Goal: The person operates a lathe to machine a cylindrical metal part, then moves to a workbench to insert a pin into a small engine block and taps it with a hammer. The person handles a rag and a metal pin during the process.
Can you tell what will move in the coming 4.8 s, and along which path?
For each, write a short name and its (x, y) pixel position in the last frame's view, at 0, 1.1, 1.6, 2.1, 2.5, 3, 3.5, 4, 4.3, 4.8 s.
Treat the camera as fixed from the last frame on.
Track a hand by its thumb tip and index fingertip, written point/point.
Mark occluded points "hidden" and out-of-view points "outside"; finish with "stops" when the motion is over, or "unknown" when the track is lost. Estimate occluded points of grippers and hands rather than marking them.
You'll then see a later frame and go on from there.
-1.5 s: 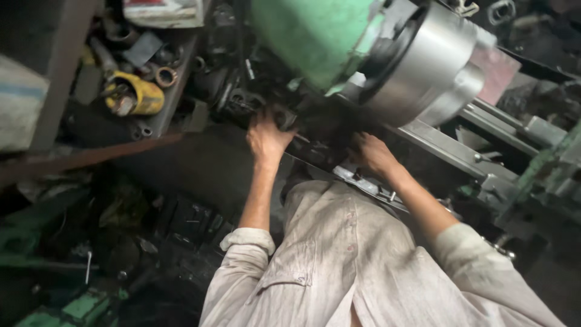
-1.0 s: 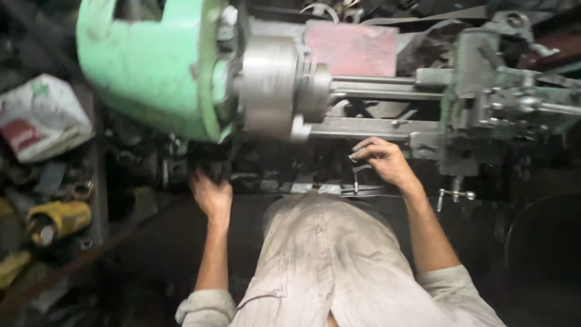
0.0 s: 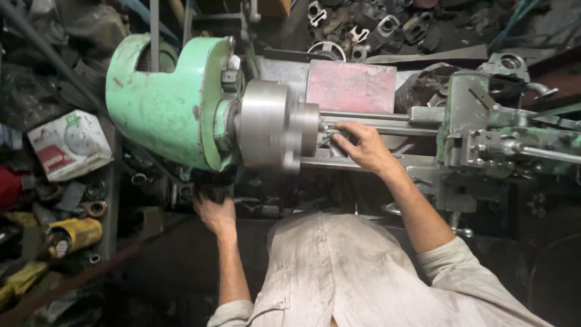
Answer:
right hand: (334, 138)/(334, 126) (346, 137)/(344, 129) (335, 129)/(335, 120) (332, 131)/(330, 121) (342, 132)/(343, 127) (343, 127)/(343, 119) (334, 131)/(334, 122) stops

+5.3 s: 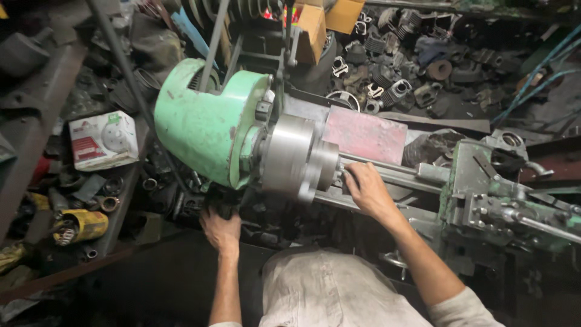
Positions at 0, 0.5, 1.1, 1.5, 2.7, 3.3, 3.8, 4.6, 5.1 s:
small green abrasive piece: (346, 176) (345, 174) (350, 176) (362, 177) (351, 177) (349, 177) (364, 186) (352, 177) (362, 193)
right hand: (346, 176)/(346, 168) (345, 175)/(347, 166) (350, 176)/(352, 168) (361, 178)/(362, 171) (351, 176)/(352, 168) (350, 178)/(350, 169) (364, 186)/(365, 178) (350, 178)/(351, 170) (363, 193)/(363, 183)

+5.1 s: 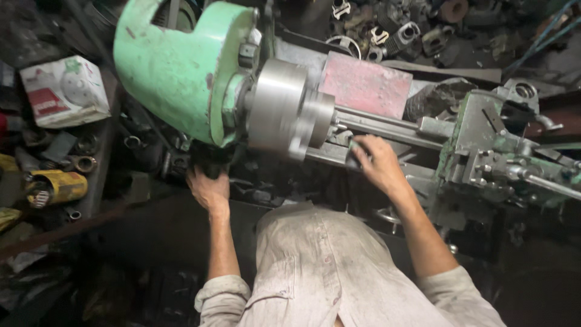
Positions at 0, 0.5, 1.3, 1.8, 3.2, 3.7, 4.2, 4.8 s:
small green abrasive piece: (353, 149) (342, 130) (345, 134) (354, 134) (356, 126) (342, 126) (341, 133) (343, 172)
right hand: (354, 148)/(354, 139) (342, 130)/(344, 121) (343, 131)/(347, 128) (354, 136)/(353, 128) (357, 130)/(354, 119) (344, 130)/(343, 121) (343, 135)/(342, 125) (340, 168)/(340, 164)

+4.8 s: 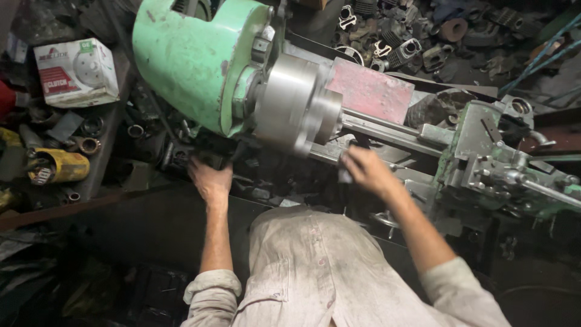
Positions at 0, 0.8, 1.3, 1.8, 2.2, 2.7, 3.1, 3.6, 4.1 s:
thin metal pin: hidden (381, 159) (372, 142) (351, 120) (347, 119) (350, 115) (354, 118) (346, 116) (340, 116)
left hand: (231, 158)/(193, 147) (214, 160)/(182, 147) (219, 158)/(186, 146) (228, 150)/(193, 147) stops
right hand: (342, 160)/(342, 156) (371, 164)/(395, 164) (365, 143)/(367, 141) (357, 125)/(360, 119) (352, 125)/(355, 119) (359, 119)/(367, 96) (407, 96)/(406, 72) (391, 87)/(383, 65) (351, 112)/(350, 116)

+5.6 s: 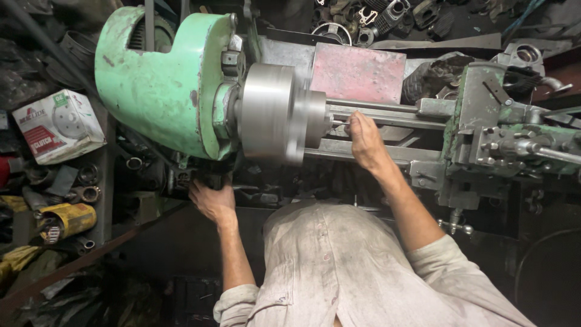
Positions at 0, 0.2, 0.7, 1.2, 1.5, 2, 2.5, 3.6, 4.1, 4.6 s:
right hand: (356, 119)/(351, 128) (356, 119)/(352, 127) (354, 118)/(350, 128) (353, 119)/(350, 128) (366, 120)/(363, 131) (366, 120)/(363, 132) (363, 121)/(360, 130) stops

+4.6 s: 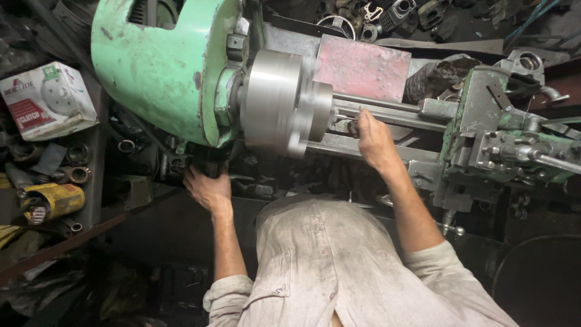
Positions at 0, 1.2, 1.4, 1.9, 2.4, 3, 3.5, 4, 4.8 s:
thin metal pin: (348, 118) (347, 118) (347, 119) (341, 117) (352, 119) (341, 116) (346, 120) (351, 135) (350, 147)
left hand: (225, 162)/(193, 162) (224, 162)/(192, 162) (225, 163)/(192, 162) (225, 162)/(191, 158) (224, 161)/(191, 161) (222, 164)/(191, 162) (224, 166)/(192, 165) (228, 178)/(193, 176) (222, 179)/(190, 175)
right hand: (364, 114)/(358, 124) (365, 113)/(358, 128) (361, 112)/(354, 128) (354, 111)/(348, 126) (372, 114)/(364, 129) (353, 110)/(346, 124) (354, 114)/(350, 125) (355, 127)/(353, 132) (361, 135)/(357, 140)

